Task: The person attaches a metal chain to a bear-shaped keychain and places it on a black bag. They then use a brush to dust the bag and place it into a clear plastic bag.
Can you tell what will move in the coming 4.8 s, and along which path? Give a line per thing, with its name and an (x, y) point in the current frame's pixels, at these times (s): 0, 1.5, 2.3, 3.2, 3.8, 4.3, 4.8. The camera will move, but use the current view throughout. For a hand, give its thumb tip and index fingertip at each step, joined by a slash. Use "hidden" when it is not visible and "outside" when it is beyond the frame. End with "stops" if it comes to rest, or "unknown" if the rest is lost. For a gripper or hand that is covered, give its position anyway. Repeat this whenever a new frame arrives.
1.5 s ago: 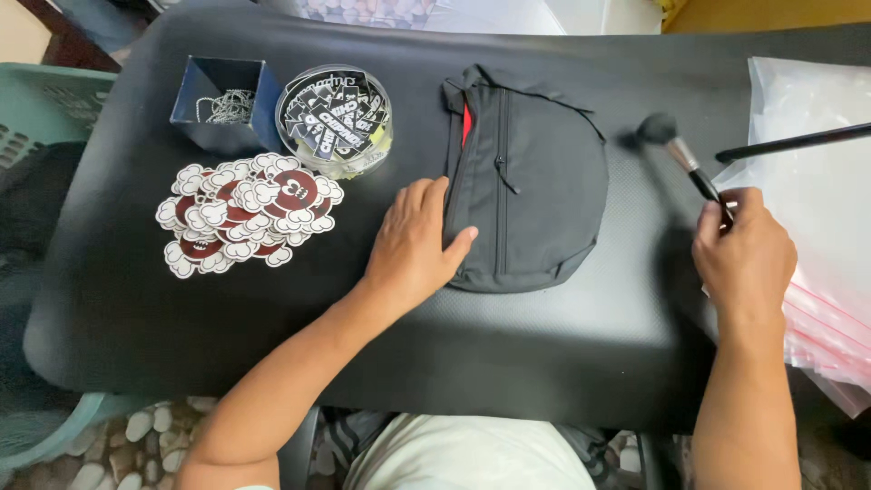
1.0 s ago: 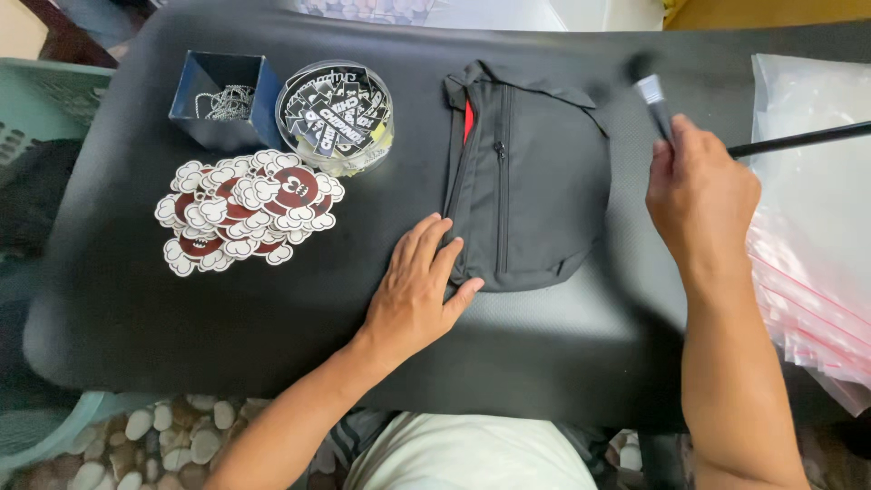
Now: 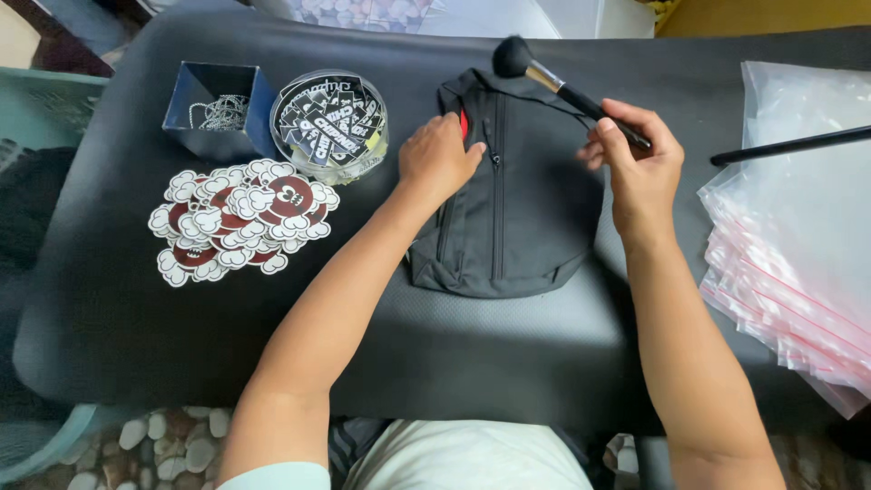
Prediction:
black zippered bag with bear keychain: (512, 191) (497, 191) (507, 191) (517, 188) (535, 232) (609, 171) (515, 240)
black makeup brush: (569, 94) (546, 165) (691, 140) (690, 196) (690, 196) (690, 196) (676, 191)
left hand: (478, 149)/(457, 143) (447, 130)/(436, 129) (473, 148)/(449, 131) (435, 272)/(452, 253) (475, 365)/(471, 213) (513, 185)/(496, 171) (471, 164)/(436, 146)
right hand: (607, 117)/(609, 101) (592, 137)/(574, 144) (687, 174)/(683, 156) (543, 296)/(535, 242) (646, 242)/(635, 213) (714, 144)/(751, 119) (646, 172)/(680, 155)

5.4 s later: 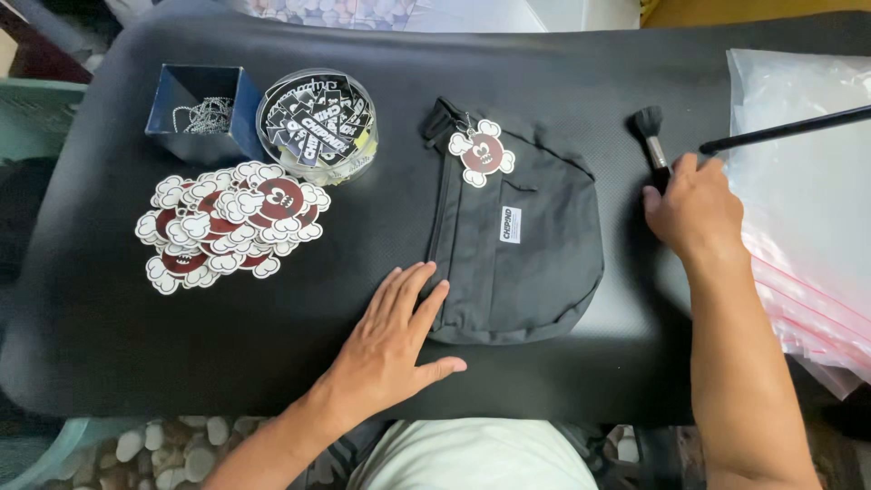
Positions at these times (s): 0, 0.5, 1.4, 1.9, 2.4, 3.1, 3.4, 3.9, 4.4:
black zippered bag with bear keychain: (514, 234) (515, 225) (522, 226) (524, 228) (524, 227) (524, 227) (524, 237) (496, 236) (525, 256)
black makeup brush: (660, 170) (555, 146) (676, 188) (656, 200) stops
clear plastic zip bag: hidden hidden hidden hidden hidden outside outside (594, 223) (581, 236)
left hand: (465, 355)/(445, 284) (458, 323)/(451, 273) (460, 324)/(449, 276) (461, 324)/(455, 278) (475, 333)/(481, 312) (480, 331)/(491, 311) (479, 340)/(491, 335) (416, 250)/(431, 227) (515, 256)/(483, 244)
right hand: (652, 190)/(684, 177) (571, 167)/(567, 149) (687, 212)/(697, 207) (747, 232)/(780, 220) (741, 259)/(758, 236) outside/(859, 241) outside (459, 295)/(458, 290) (470, 344)/(463, 339)

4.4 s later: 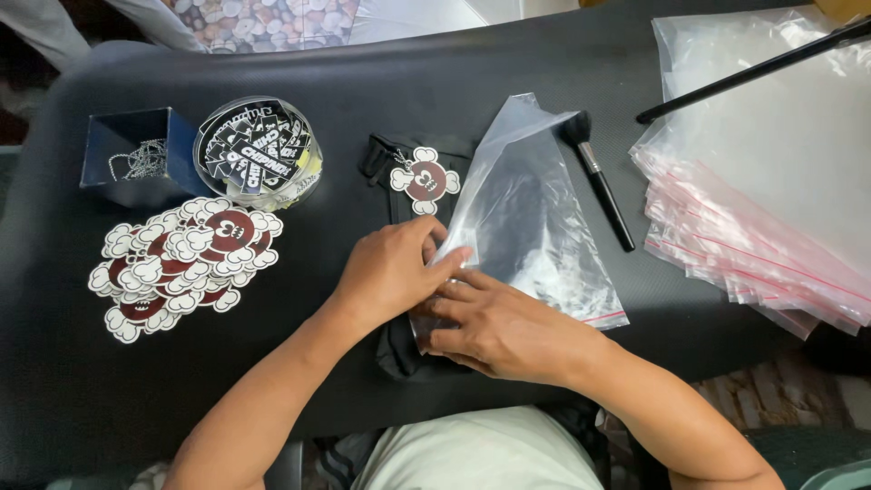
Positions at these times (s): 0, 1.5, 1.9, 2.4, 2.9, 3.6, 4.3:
black zippered bag with bear keychain: (476, 252) (529, 307) (533, 316) (545, 329) stops
clear plastic zip bag: (524, 225) (467, 149) (477, 152) (469, 151) (450, 137) (442, 121) (455, 114)
left hand: (465, 253)/(436, 246) (374, 126)/(372, 143) (415, 138)/(414, 112) (376, 102)/(354, 74) (495, 244)/(482, 208) (433, 167)/(429, 173) (473, 166)/(468, 165)
right hand: (432, 347)/(424, 343) (607, 286)/(604, 252) (606, 292)/(606, 253) (625, 298)/(626, 276) (625, 300)/(629, 268) (623, 297)/(627, 266) (626, 304)/(637, 269)

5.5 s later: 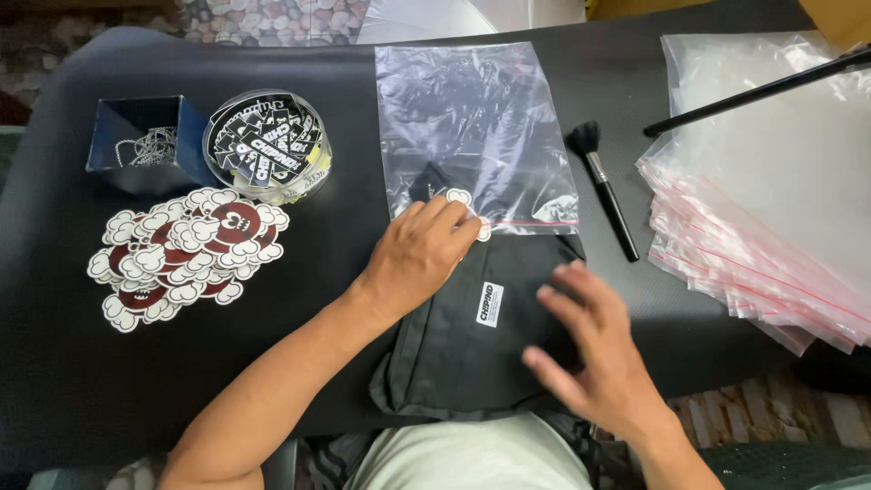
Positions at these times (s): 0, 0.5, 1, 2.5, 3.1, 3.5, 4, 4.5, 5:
black zippered bag with bear keychain: (490, 302) (485, 265) (483, 228) (479, 197) (478, 197) (478, 183) (477, 172) (470, 183) (471, 152)
clear plastic zip bag: (474, 139) (468, 135) (464, 132) (461, 155) (464, 154) (459, 149) (455, 153) (454, 161) (465, 153)
left hand: (457, 217)/(459, 237) (456, 223)/(461, 237) (463, 224)/(463, 240) (409, 263)/(416, 260) (401, 263)/(398, 255) (402, 259)/(403, 248) (402, 254)/(409, 250) (387, 267)/(397, 258) (401, 269)/(413, 255)
right hand: (531, 356)/(548, 293) (518, 365)/(489, 352) (511, 328)/(486, 312) (520, 284)/(525, 270) (517, 276)/(503, 256) (527, 257)/(522, 234) (519, 241)/(523, 209) (481, 290)/(496, 238) (483, 249)/(488, 223)

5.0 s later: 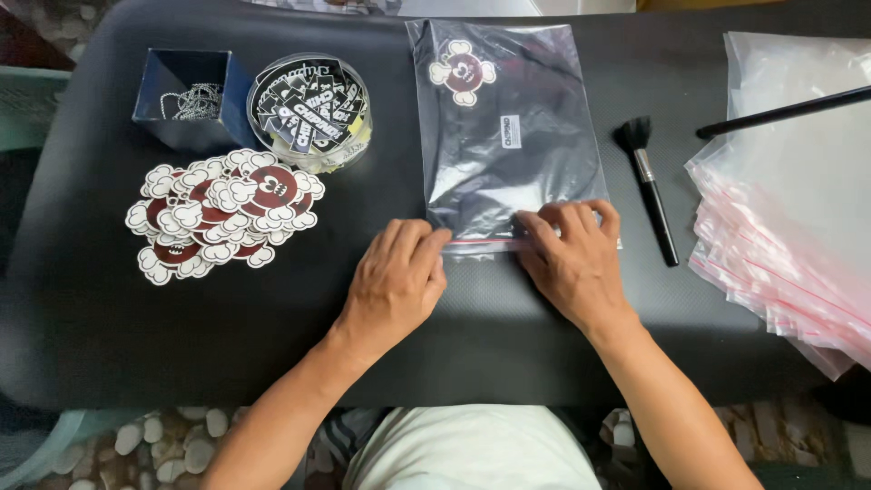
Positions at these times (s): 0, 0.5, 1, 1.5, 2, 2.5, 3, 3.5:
black zippered bag with bear keychain: (509, 136) (504, 140) (503, 159) stops
clear plastic zip bag: (509, 136) (503, 143) (504, 163) stops
left hand: (433, 249)/(446, 236) (440, 246)/(450, 243) (466, 226)/(450, 192) (482, 84)/(454, 47) (481, 256)/(467, 180) (476, 316)/(460, 236) (424, 296)/(413, 267) (427, 283)/(428, 268)
right hand: (515, 237)/(524, 211) (534, 242)/(528, 233) (577, 236)/(595, 188) (552, 252)/(562, 203) (558, 269)/(579, 205) (560, 283)/(573, 226) (583, 256)/(611, 220) (352, 133)/(355, 130)

